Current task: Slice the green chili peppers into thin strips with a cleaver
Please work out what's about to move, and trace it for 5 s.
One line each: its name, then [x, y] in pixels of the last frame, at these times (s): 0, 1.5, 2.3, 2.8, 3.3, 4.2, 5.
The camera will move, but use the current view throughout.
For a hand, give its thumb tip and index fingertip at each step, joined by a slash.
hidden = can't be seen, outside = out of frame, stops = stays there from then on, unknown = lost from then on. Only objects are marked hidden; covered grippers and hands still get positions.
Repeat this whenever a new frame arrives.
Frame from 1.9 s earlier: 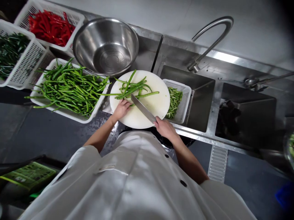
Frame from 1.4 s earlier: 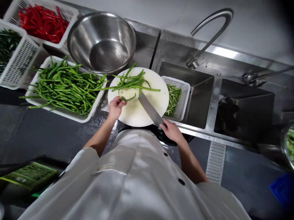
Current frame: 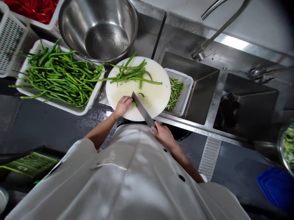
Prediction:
steel cleaver: [143, 110] [141, 103] [169, 103] [176, 99] [160, 111] [152, 109] [146, 106]
long green chili: [150, 81] [150, 81] [150, 81] [150, 78] [138, 96] [130, 98] [130, 98]
left hand: [131, 101]/[134, 101] [130, 101]/[133, 102] [125, 89]/[125, 90] [140, 74]/[140, 75] [124, 96]/[125, 97] [136, 105]/[138, 105] [135, 105]/[139, 105]
right hand: [153, 127]/[153, 125] [150, 121]/[151, 120] [167, 119]/[166, 121] [176, 118]/[178, 121] [170, 128]/[168, 127] [169, 125]/[169, 124] [160, 121]/[160, 118]

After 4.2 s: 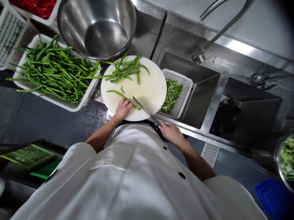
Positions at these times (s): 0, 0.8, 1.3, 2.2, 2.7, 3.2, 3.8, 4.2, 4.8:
steel cleaver: [146, 110] [140, 106] [135, 103] [139, 102] [140, 109] [132, 100] [138, 108] [133, 105] [138, 103]
long green chili: [124, 98] [124, 97] [124, 97] [122, 98] [130, 102] [128, 102] [128, 104] hidden hidden
left hand: [130, 105]/[133, 105] [130, 105]/[134, 105] [121, 97]/[125, 97] [118, 95]/[122, 95] [125, 101]/[130, 102] [125, 101]/[128, 102] [125, 105]/[128, 105] [124, 105]/[129, 105] [128, 74]/[124, 73]
right hand: [161, 128]/[162, 126] [152, 122]/[153, 120] [147, 121]/[149, 117] [148, 116]/[149, 114] [150, 126]/[152, 124] [144, 116]/[146, 113] [151, 125]/[153, 122] [145, 120]/[147, 118] [146, 118]/[146, 118]

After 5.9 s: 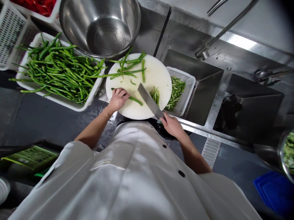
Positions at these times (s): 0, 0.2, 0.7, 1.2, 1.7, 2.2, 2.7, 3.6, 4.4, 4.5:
steel cleaver: [150, 102] [149, 108] [142, 103] [144, 105] [135, 97] [139, 103] [132, 99] [142, 107] [140, 101] [139, 110]
left hand: [127, 98]/[130, 97] [131, 100]/[134, 97] [132, 102]/[136, 101] [131, 102]/[135, 102] [130, 102]/[135, 102] [123, 98]/[128, 97] [123, 99]/[127, 99] [127, 100]/[131, 100] [122, 91]/[125, 93] [125, 84]/[128, 84]
right hand: [161, 118]/[162, 116] [161, 124]/[162, 122] [156, 123]/[158, 121] [154, 121]/[156, 118] [148, 115]/[150, 113] [151, 119]/[153, 117] [144, 115]/[146, 113] [153, 122]/[155, 119] [151, 118]/[151, 117] [153, 124]/[154, 122]

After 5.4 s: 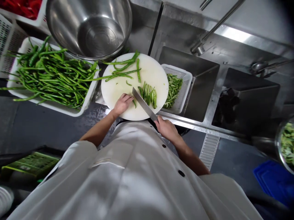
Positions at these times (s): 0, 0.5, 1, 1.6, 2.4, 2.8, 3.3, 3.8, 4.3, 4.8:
steel cleaver: [144, 105] [146, 109] [149, 101] [146, 104] [145, 106] [138, 104] [129, 97] [135, 102] [134, 99] [130, 104]
short light green chili: [138, 70] [138, 70] [138, 70] [150, 66] [128, 101] [127, 100] [124, 98] [126, 99] [123, 96] hidden
left hand: [131, 100]/[134, 101] [130, 100]/[134, 101] [123, 89]/[127, 90] [153, 67]/[153, 67] [125, 101]/[129, 101] [126, 101]/[129, 101] [126, 100]/[129, 101] [121, 96]/[125, 97] [120, 97]/[125, 97] [114, 81]/[115, 81]
right hand: [156, 122]/[157, 119] [157, 126]/[158, 124] [158, 119]/[157, 118] [157, 118]/[155, 119] [159, 124]/[160, 120] [148, 118]/[150, 116] [143, 114]/[145, 113] [149, 119]/[151, 116] [145, 114]/[148, 112] [143, 119]/[143, 118]

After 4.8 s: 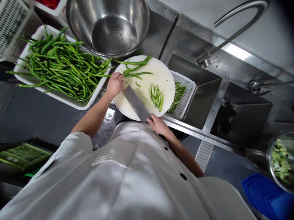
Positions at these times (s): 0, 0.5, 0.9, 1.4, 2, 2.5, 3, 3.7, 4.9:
steel cleaver: [137, 104] [155, 99] [160, 96] [144, 104] [158, 109] [154, 110] [155, 110] [156, 107] [152, 107]
curved green chili: [131, 76] [132, 76] [134, 101] [134, 98] [144, 97] [144, 101] [145, 102] [144, 103] hidden
slender green chili: hidden hidden hidden hidden [123, 82] [123, 82] [123, 82] [123, 82] [136, 99]
left hand: [124, 80]/[125, 80] [122, 80]/[124, 79] [122, 96]/[126, 97] [128, 100]/[129, 99] [143, 96]/[144, 98] [142, 99]/[144, 99] [142, 99]/[145, 101] [142, 99]/[144, 101] [134, 99]/[136, 99]
right hand: [148, 120]/[148, 119] [160, 117]/[159, 116] [164, 113]/[164, 113] [153, 123]/[155, 121] [163, 127]/[163, 125] [162, 128]/[163, 125] [164, 128]/[164, 125] [162, 123]/[161, 123] [164, 125]/[165, 123]

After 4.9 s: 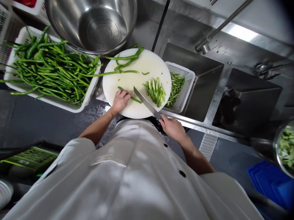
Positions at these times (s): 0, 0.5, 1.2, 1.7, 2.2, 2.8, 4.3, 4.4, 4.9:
steel cleaver: [147, 103] [138, 98] [136, 96] [132, 92] [129, 90] [145, 94] [133, 95] stops
slender green chili: [130, 96] [128, 94] [126, 93] [127, 93] [125, 92] hidden hidden hidden hidden
long thin green chili: [117, 72] [117, 72] [117, 72] [117, 72] [117, 72] [108, 76] [121, 91] [122, 91] [121, 88]
left hand: [128, 96]/[131, 96] [128, 96]/[132, 96] [122, 91]/[124, 92] [122, 92]/[126, 93] [122, 92]/[126, 93] [108, 76]/[111, 76] [128, 99]/[131, 100] [124, 96]/[127, 96] [123, 95]/[126, 95]
right hand: [161, 122]/[162, 119] [151, 113]/[153, 110] [148, 112]/[150, 109] [143, 108]/[144, 106] [141, 107]/[142, 105] [153, 110]/[153, 109] [148, 109]/[149, 105] [146, 109]/[147, 104] [146, 112]/[148, 109]

